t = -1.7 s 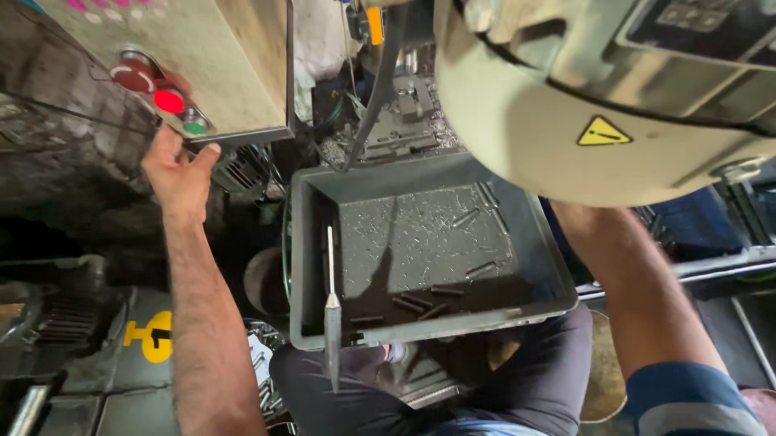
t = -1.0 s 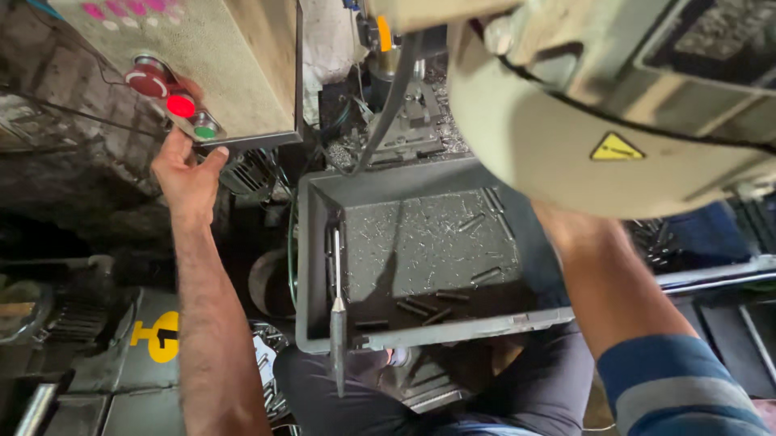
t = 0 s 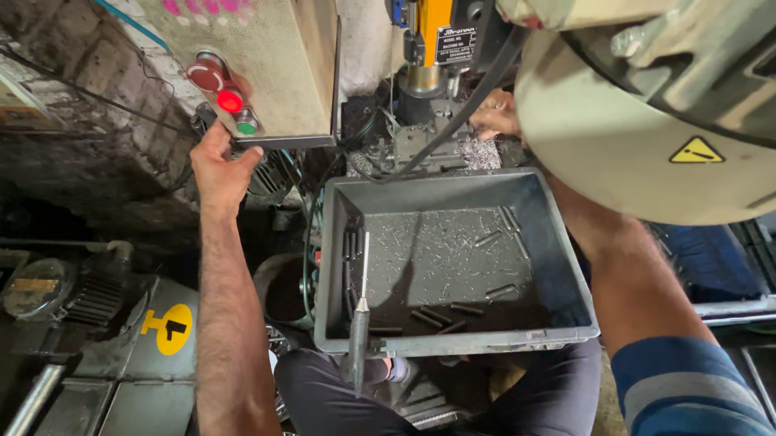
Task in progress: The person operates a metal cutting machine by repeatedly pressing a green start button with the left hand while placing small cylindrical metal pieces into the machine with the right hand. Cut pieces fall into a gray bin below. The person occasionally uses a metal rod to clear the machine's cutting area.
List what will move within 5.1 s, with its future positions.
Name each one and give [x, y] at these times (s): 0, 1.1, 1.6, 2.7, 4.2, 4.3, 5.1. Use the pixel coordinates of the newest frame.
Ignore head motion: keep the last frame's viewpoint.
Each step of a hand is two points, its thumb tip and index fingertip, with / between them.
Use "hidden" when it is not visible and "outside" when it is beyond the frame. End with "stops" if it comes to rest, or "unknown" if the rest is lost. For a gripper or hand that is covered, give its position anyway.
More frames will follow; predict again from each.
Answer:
left hand: [260, 149]/[241, 108] [247, 132]/[236, 110] [250, 139]/[234, 110] [248, 142]/[233, 109] [249, 141]/[236, 110] [250, 140]/[238, 110] [255, 146]/[238, 109]
right hand: [467, 119]/[465, 116] [581, 222]/[571, 205] [572, 246]/[566, 230] [587, 242]/[575, 229] [570, 157]/[569, 152] [531, 113]/[535, 108] [507, 93]/[518, 85]

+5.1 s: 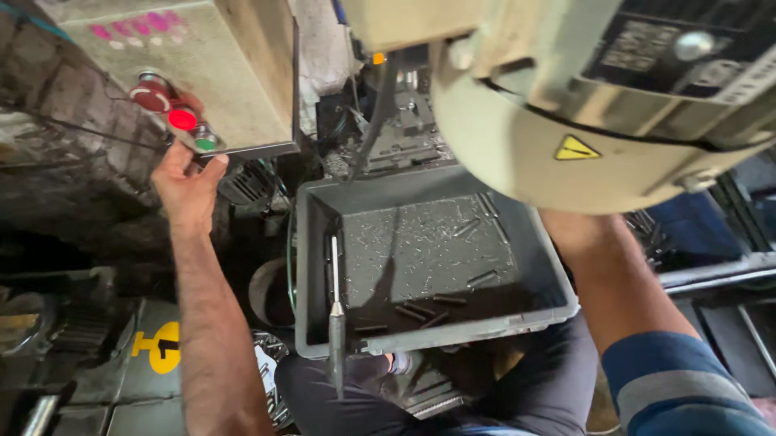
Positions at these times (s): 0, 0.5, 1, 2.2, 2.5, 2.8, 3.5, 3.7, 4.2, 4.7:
small cylindrical metal pin: hidden hidden hidden hidden [501, 235] [522, 269] hidden hidden hidden hidden
small cylindrical metal pin: [467, 228] [467, 228] [467, 228] [467, 228] [467, 228] [467, 228] [467, 228] [460, 228] [446, 229] [440, 184]
left hand: [225, 158]/[203, 123] [217, 153]/[202, 127] [214, 153]/[199, 131] [215, 158]/[198, 131] [207, 159]/[191, 134] [202, 163]/[182, 129] [212, 155]/[195, 129] [213, 153]/[199, 125] [221, 158]/[203, 124] [225, 161]/[201, 123]
right hand: [474, 78]/[485, 69] [485, 79]/[497, 68] [476, 79]/[489, 65] [467, 150]/[477, 128] [494, 242]/[510, 223] [517, 272]/[535, 263] [522, 265]/[519, 239] [462, 238]/[450, 234] [446, 216]/[440, 212] [449, 188]/[439, 176]

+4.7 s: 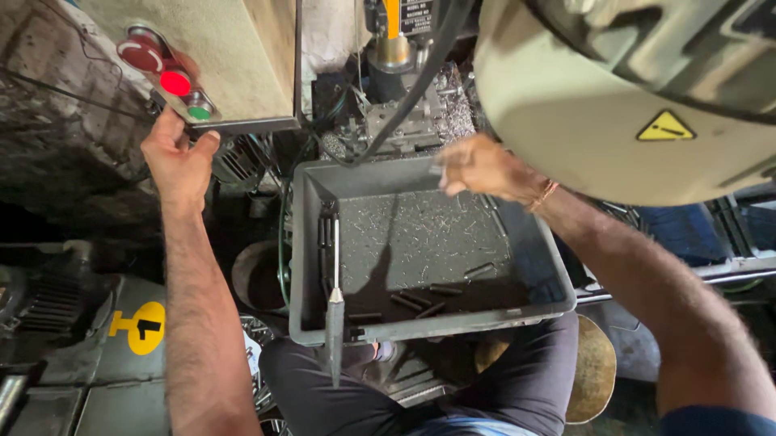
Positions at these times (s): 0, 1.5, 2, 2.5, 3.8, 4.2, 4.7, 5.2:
left hand: [216, 134]/[192, 91] [213, 136]/[186, 91] [218, 133]/[192, 90] [215, 133]/[193, 93] [208, 115]/[193, 90] [205, 123]/[186, 96] [209, 129]/[185, 94] [210, 129]/[186, 93]
right hand: [449, 178]/[439, 165] [485, 72]/[492, 75] [496, 65]/[501, 65] [495, 63]/[499, 61] [482, 76]/[475, 74] [614, 162]/[584, 166] [585, 244]/[572, 239] [572, 248]/[560, 244]

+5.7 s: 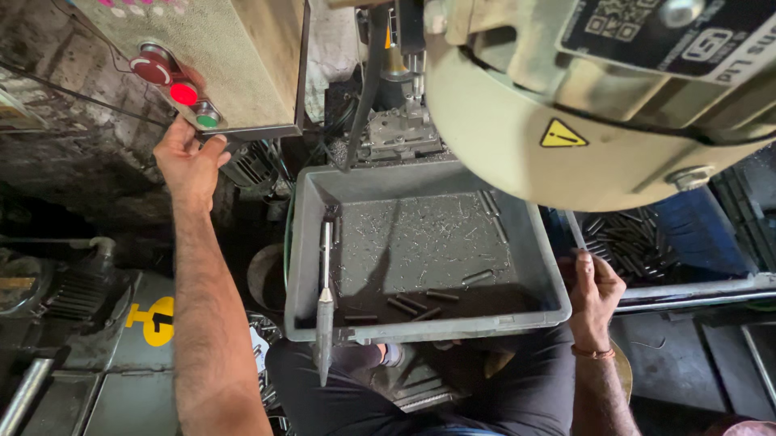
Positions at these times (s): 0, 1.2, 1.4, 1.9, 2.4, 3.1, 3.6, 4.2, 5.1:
right hand: [583, 256]/[571, 254] [516, 72]/[506, 83] [497, 72]/[491, 83] [480, 58]/[476, 66] [486, 61]/[483, 67] [468, 58]/[468, 61] [500, 64]/[497, 64] [515, 77]/[513, 73] [470, 95]/[471, 87]

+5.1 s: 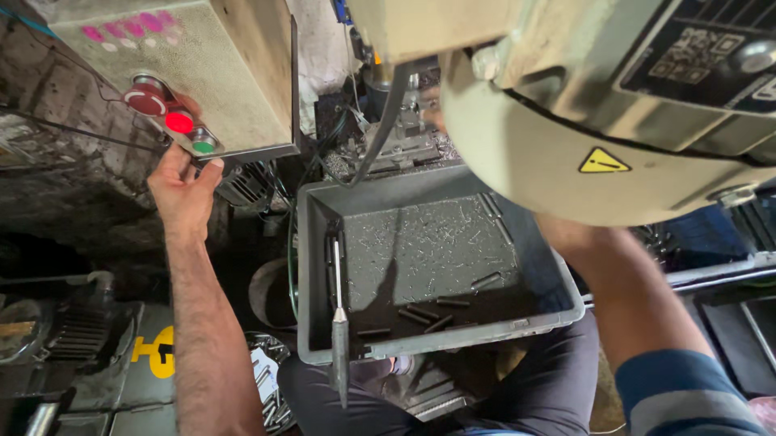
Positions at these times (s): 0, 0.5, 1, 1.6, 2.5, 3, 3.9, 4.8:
small cylindrical metal pin: hidden hidden [337, 248] hidden hidden [420, 107] hidden hidden
right hand: [461, 99]/[461, 91] [457, 92]/[458, 82] [614, 152]/[610, 124] [349, 253]/[353, 242] [449, 96]/[443, 86] [415, 108]/[413, 95] [501, 78]/[503, 67] [499, 75]/[498, 72]

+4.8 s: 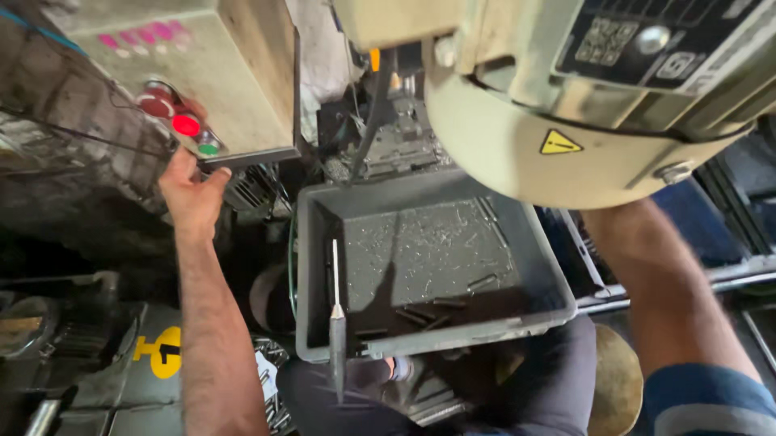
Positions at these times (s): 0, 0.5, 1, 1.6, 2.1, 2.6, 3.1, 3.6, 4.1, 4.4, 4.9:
left hand: [231, 171]/[202, 130] [228, 171]/[204, 133] [215, 148]/[204, 130] [213, 160]/[195, 135] [215, 163]/[196, 135] [215, 166]/[197, 135] [215, 165]/[198, 134] [215, 165]/[201, 136] [216, 166]/[202, 134] [217, 165]/[204, 135] [224, 170]/[203, 133]
right hand: [495, 84]/[494, 81] [493, 91]/[490, 91] [481, 87]/[474, 93] [611, 240]/[590, 235] [564, 265]/[560, 261] [559, 270]/[555, 268] [562, 269]/[558, 266] [572, 267]/[568, 264] [635, 248]/[630, 241] [598, 202]/[595, 191] [461, 111]/[457, 92]

